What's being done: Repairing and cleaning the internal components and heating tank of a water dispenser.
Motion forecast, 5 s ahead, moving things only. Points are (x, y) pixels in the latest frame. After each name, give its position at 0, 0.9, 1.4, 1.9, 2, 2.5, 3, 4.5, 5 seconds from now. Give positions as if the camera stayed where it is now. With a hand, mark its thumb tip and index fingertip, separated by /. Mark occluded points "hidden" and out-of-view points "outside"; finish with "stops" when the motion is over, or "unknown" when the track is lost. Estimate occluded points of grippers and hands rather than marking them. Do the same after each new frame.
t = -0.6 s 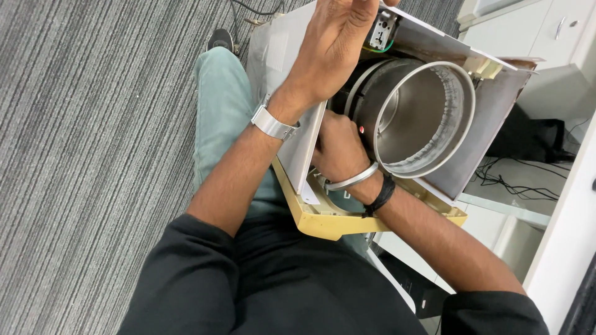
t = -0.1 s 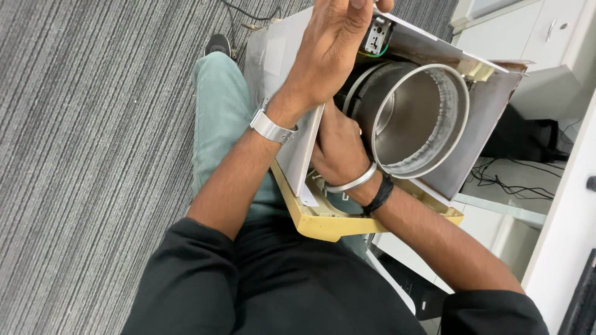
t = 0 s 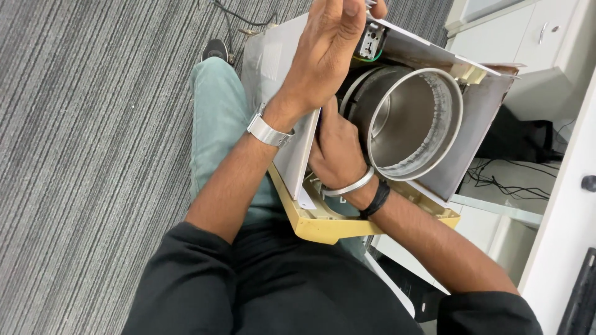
white and yellow water dispenser with steel tank: (377, 127) (400, 117) (426, 117) (437, 107) (434, 105) (401, 118) (413, 109) (406, 84) (404, 32)
blue-handled screwdriver: hidden hidden hidden hidden hidden (307, 175) (301, 177) (471, 205) (468, 131)
left hand: (358, 8)/(376, 11) outside outside outside outside outside outside unknown
right hand: (310, 130)/(317, 97) (300, 155)/(300, 152) (297, 149)/(297, 148) (295, 150)/(296, 153) (295, 151)/(297, 154) (317, 180)/(307, 163) (311, 171)/(313, 169) (420, 197)/(390, 171) (448, 90)/(448, 97)

